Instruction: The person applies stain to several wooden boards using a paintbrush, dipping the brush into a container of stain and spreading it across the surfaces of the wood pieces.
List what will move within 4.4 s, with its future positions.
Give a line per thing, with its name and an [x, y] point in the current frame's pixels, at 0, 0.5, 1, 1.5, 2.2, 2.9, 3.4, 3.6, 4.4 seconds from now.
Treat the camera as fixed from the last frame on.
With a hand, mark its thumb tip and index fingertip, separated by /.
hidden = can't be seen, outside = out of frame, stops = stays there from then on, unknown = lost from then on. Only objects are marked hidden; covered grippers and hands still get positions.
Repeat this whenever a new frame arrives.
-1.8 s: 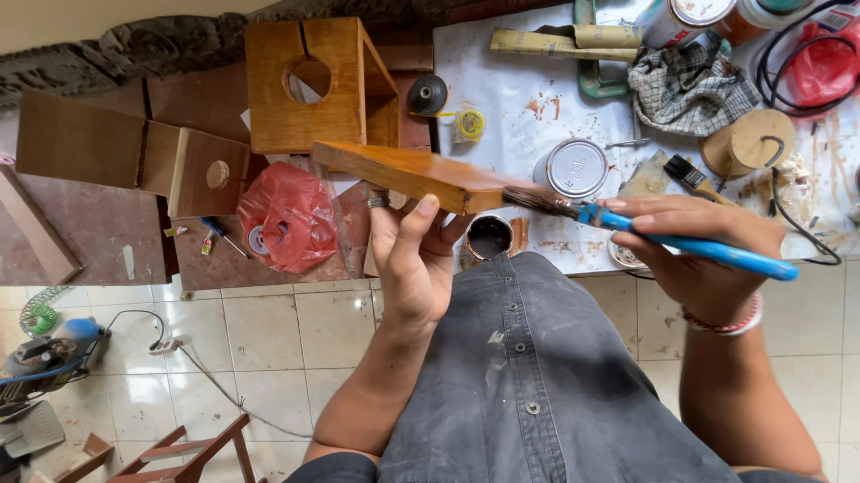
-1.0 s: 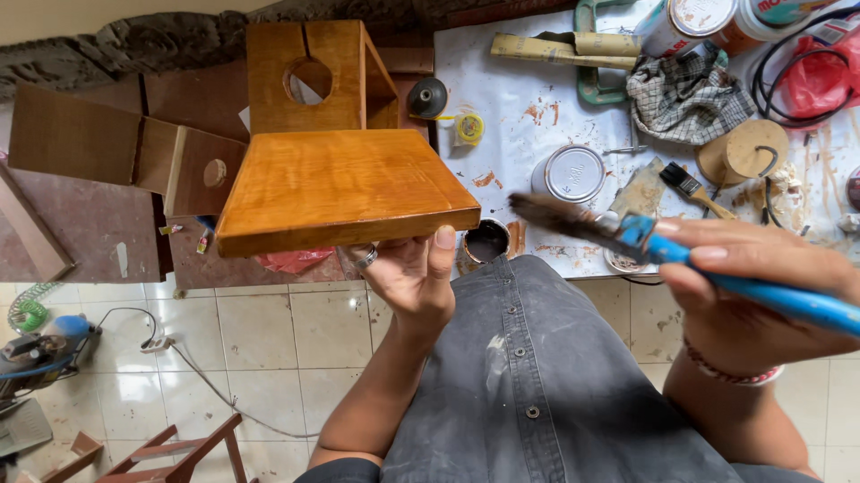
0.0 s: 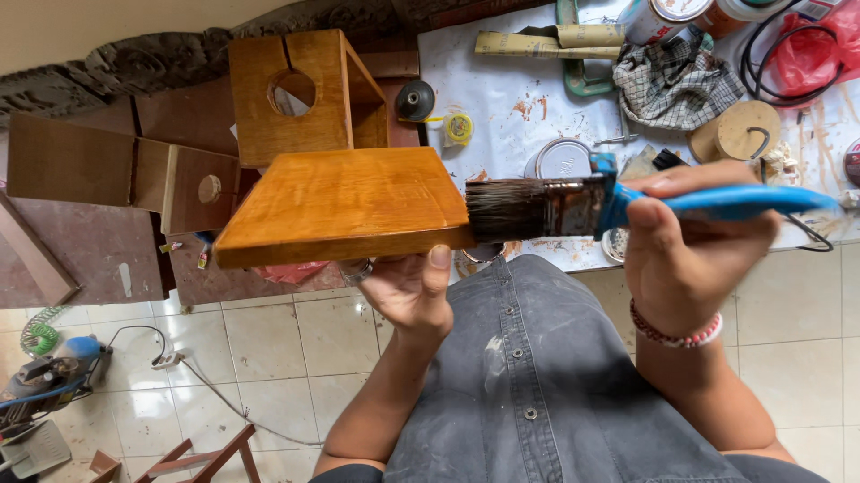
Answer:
square stained wooden board: [349, 201] [414, 176] [408, 177] [432, 181] [375, 176] [374, 255] [433, 292] [469, 248] [585, 355]
blue-handled paintbrush: [642, 207] [617, 202] [659, 167] [623, 225] [668, 225] [614, 260] [658, 316] [709, 340] outside
left hand: [440, 249]/[356, 221] [406, 227]/[368, 188] [316, 220]/[322, 180] [317, 210]/[327, 182] [253, 210]/[263, 179] [276, 311]/[308, 234] [362, 315]/[401, 250] [409, 291]/[443, 231] [626, 401]/[591, 349]
right hand: [646, 199]/[658, 194] [636, 199]/[647, 188] [658, 160]/[671, 167] [609, 234]/[639, 219] [645, 231]/[668, 217] [606, 258]/[614, 252] [648, 315]/[661, 312] [699, 335]/[713, 336] outside

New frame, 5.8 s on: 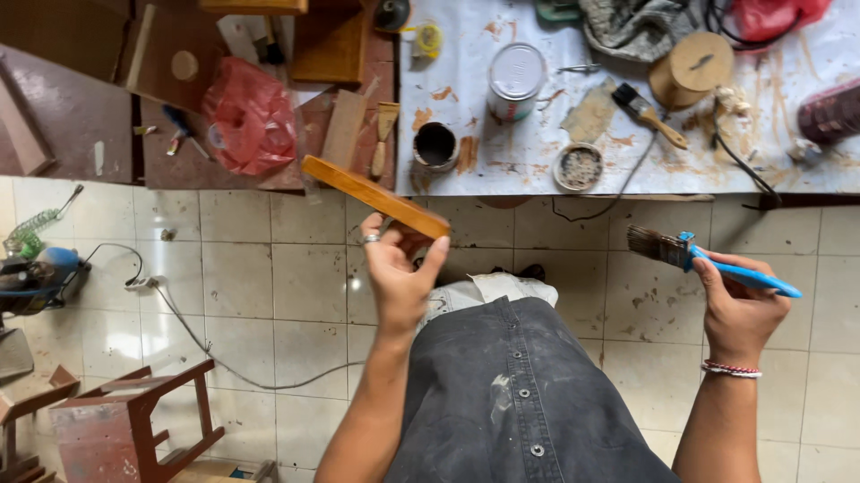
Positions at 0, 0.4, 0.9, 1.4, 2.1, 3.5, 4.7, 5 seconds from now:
square stained wooden board: [376, 197] [237, 173] [291, 167] [336, 194] [359, 198] [511, 118] [382, 101] [395, 107]
blue-handled paintbrush: [708, 260] [586, 236] [546, 249] [552, 248] [624, 217] outside [688, 41] outside
left hand: [443, 241]/[396, 212] [333, 194]/[285, 193] [332, 225]/[309, 216] [335, 240]/[330, 236] [348, 330]/[299, 230] [378, 180]/[389, 138] [240, 139]/[254, 78] [261, 143]/[275, 76]
right hand: [698, 257]/[715, 259] [579, 232]/[594, 234] [539, 242]/[551, 245] [544, 241]/[559, 245] [619, 209]/[632, 212] outside [676, 51]/[716, 32] outside

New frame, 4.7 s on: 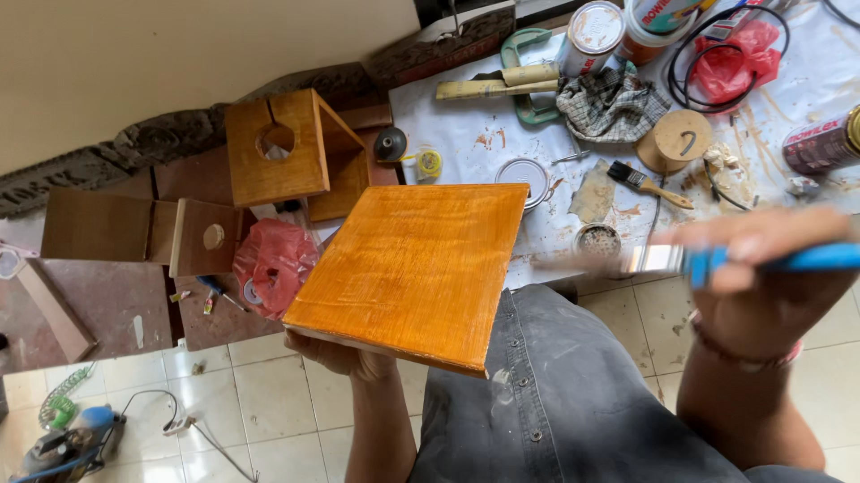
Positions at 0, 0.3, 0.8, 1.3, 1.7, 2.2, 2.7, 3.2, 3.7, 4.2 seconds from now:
square stained wooden board: [417, 272] [428, 273] [356, 322] [308, 377] [304, 346] [392, 299] [516, 202] [518, 191] [516, 193] [506, 199]
blue-handled paintbrush: [715, 262] [718, 148] [586, 251] [503, 249] [512, 252] [588, 265] [691, 355] [749, 365] [769, 333] [786, 321]
left hand: [305, 354]/[307, 294] [323, 352]/[323, 286] [298, 428]/[293, 356] [298, 463]/[270, 399] [283, 421]/[264, 359] [325, 363]/[331, 294] [453, 238]/[472, 206] [467, 219]/[473, 195] [459, 207]/[481, 201] [446, 213]/[460, 217]
right hand: [708, 274]/[737, 252] [698, 158]/[734, 151] [588, 242]/[594, 243] [505, 242]/[509, 244] [513, 245]/[518, 247] [589, 257]/[598, 261] [698, 351]/[702, 359] [761, 364]/[757, 372] [777, 329]/[776, 335] [793, 316]/[793, 321]

